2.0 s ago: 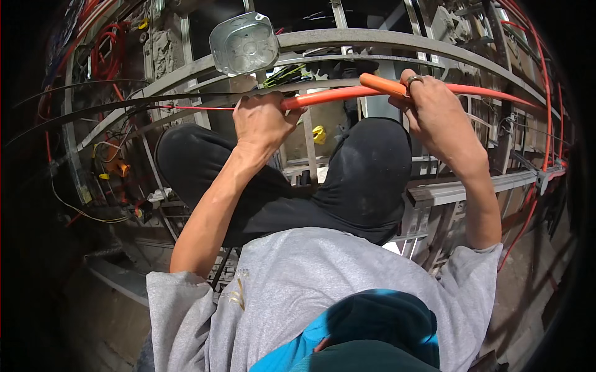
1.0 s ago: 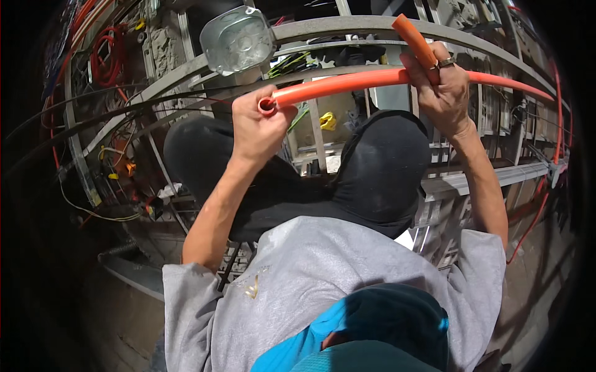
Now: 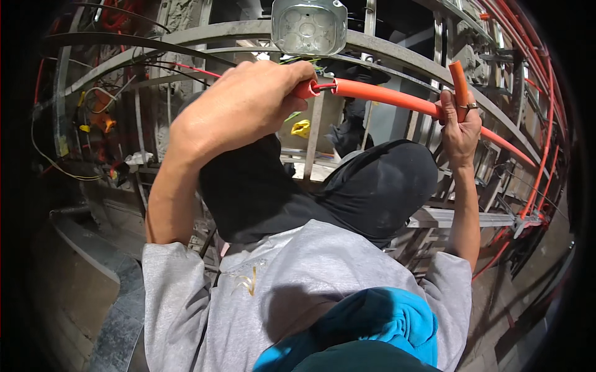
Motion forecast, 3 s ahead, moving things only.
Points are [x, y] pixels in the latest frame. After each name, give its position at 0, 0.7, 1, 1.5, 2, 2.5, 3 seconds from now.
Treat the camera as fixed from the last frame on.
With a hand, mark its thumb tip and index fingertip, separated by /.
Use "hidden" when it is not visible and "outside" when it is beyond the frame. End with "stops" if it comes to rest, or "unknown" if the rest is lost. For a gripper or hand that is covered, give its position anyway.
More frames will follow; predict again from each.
short orange conduit tube: [460, 88] [459, 89] [444, 88] [439, 89] [427, 69] [361, 65] [35, 129]
long orange conduit pipe: [438, 111] [444, 111] [433, 111] [436, 114] [431, 103] [428, 108] [425, 114]
small red-orange conduit offcut: [305, 89] [202, 73] [167, 80] [109, 60] [51, 120] [29, 156] [24, 150]
red and black wires: [200, 71] [200, 71] [200, 71] [200, 71] [200, 71] [200, 71] [45, 97]
left hand: [299, 104]/[300, 84] [197, 82]/[199, 63] [158, 100]/[162, 72] [106, 80]/[110, 53] [54, 121]/[57, 111] [33, 154]/[30, 148] [29, 145]/[27, 141]
right hand: [441, 94]/[443, 92] [447, 100]/[451, 82] [434, 97]/[434, 84] [431, 99]/[433, 83] [421, 83]/[427, 79] [355, 100]/[339, 64] [54, 122]/[39, 108]

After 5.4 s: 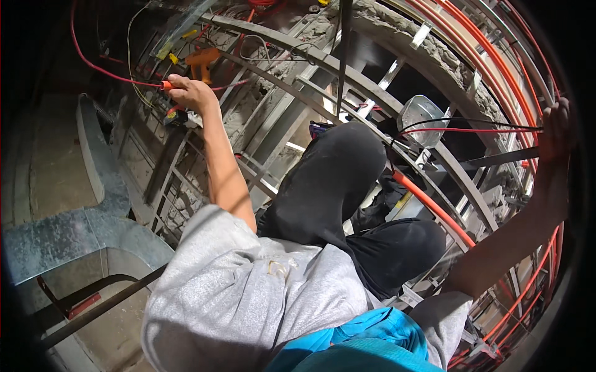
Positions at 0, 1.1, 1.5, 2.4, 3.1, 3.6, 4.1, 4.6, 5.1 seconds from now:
short orange conduit tube: hidden [476, 54] [496, 52] hidden hidden hidden [560, 141] [350, 26] [284, 42]
small red-orange conduit offcut: [168, 86] [426, 143] [427, 145] [256, 117] hidden hidden hidden hidden hidden
red and black wires: [521, 128] [428, 67] [441, 37] [514, 100] [517, 122] [534, 140] [521, 127] [335, 75] [256, 153]
left hand: [171, 77]/[180, 83] [429, 154]/[412, 143] [423, 154]/[415, 141] [261, 117]/[256, 117] [265, 119]/[270, 125] [270, 125]/[274, 130] [265, 106]/[265, 108] [188, 67]/[231, 66] [213, 75]/[215, 78]

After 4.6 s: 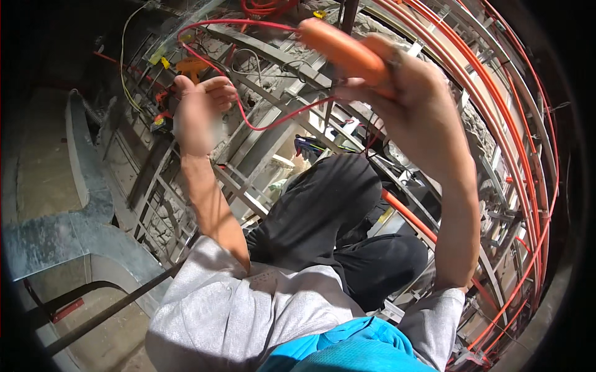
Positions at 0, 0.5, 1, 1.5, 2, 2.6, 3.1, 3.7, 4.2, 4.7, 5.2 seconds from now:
short orange conduit tube: [346, 54] [279, 63] [350, 116] [299, 104] [240, 70] [237, 2] outside outside hidden hidden hidden
red and black wires: [326, 100] [243, 170] [261, 116] [261, 116] hidden hidden hidden hidden hidden hidden hidden
left hand: [182, 78]/[224, 80] [205, 86]/[206, 89] [218, 17]/[215, 18] [263, 14]/[250, 24] [268, 21]/[255, 31] [263, 22]/[250, 26] [266, 27]/[257, 29] [268, 31]/[257, 31] stops
right hand: [350, 87]/[350, 46] [321, 73]/[308, 56] [379, 118]/[359, 100] [310, 115]/[314, 99] [240, 77]/[253, 67] [228, 9]/[241, 4] outside outside outside outside outside

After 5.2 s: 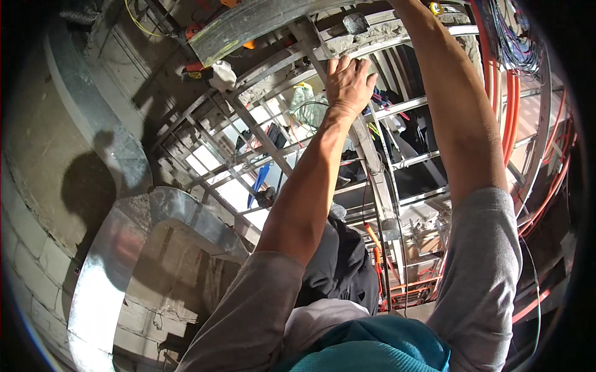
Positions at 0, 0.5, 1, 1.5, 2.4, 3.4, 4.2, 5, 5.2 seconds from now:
left hand: [377, 76]/[368, 67] [378, 78]/[369, 67] [387, 104]/[379, 77] [214, 4]/[217, 4] [317, 28]/[311, 25] [300, 19]/[299, 11] outside [184, 48]/[183, 39] [199, 50]/[191, 41]

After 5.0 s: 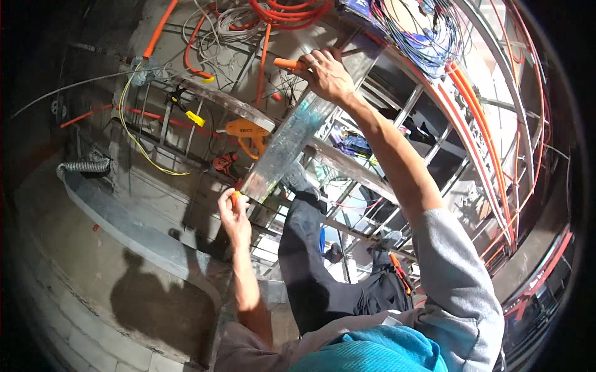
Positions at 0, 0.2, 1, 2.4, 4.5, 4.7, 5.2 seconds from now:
short orange conduit tube: [291, 64] [289, 65] [279, 58] [272, 66] [387, 172] [390, 170] [378, 164]
small orange conduit connector: [236, 197] [249, 200] hidden hidden hidden hidden hidden
left hand: [240, 197]/[232, 189] [255, 198]/[245, 193] [379, 183]/[371, 162] [362, 150]/[346, 134] [357, 144]/[355, 144] [356, 144]/[355, 144] [356, 143]/[350, 143]
right hand: [302, 72]/[302, 60] [301, 73]/[302, 62] [296, 67]/[293, 54] [290, 72]/[286, 60] [377, 171]/[381, 170] [378, 166]/[381, 169] [370, 164]/[375, 165]

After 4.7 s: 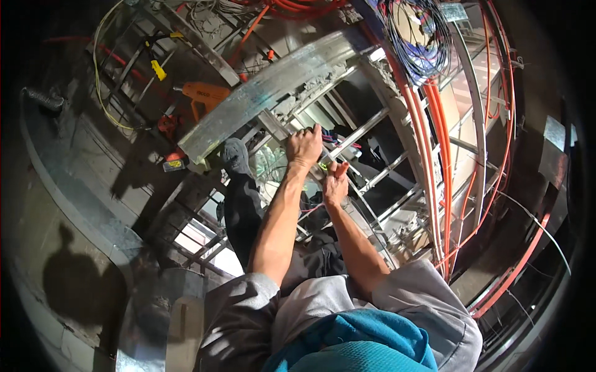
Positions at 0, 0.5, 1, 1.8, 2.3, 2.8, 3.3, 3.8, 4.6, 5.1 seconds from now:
short orange conduit tube: [341, 170] [330, 161] [322, 162] [312, 161] [313, 161] [318, 163] [327, 158] [327, 158] [331, 152] [329, 147]
left hand: [313, 134]/[312, 134] [314, 131]/[308, 131] [314, 135]/[306, 133] [309, 135]/[299, 134] [309, 136]/[299, 135] [313, 135]/[302, 134] [317, 132]/[308, 130] [319, 132]/[308, 130] [319, 127]/[309, 124] [320, 129]/[308, 122]
right hand: [330, 163]/[331, 168] [322, 158]/[326, 163] [319, 163]/[324, 162] [310, 170]/[318, 161] [311, 167]/[319, 161] [313, 167]/[320, 162] [320, 158]/[327, 158] stops

